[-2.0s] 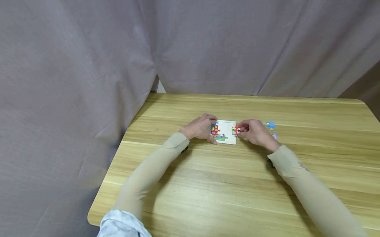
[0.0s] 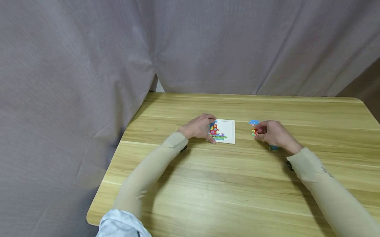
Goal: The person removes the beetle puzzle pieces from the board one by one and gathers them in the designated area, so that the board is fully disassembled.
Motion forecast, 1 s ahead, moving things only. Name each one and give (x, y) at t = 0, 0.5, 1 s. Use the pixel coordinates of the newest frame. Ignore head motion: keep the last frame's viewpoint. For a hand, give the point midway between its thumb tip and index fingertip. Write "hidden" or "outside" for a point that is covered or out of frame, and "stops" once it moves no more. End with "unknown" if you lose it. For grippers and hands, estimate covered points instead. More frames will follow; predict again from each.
right hand: (259, 134) (241, 136) (228, 138)

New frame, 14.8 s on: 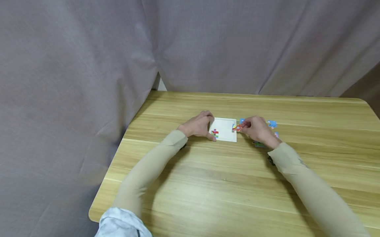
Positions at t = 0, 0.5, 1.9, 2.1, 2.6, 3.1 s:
right hand: (246, 130) (254, 132) (253, 132) (248, 132) (231, 133) (223, 136)

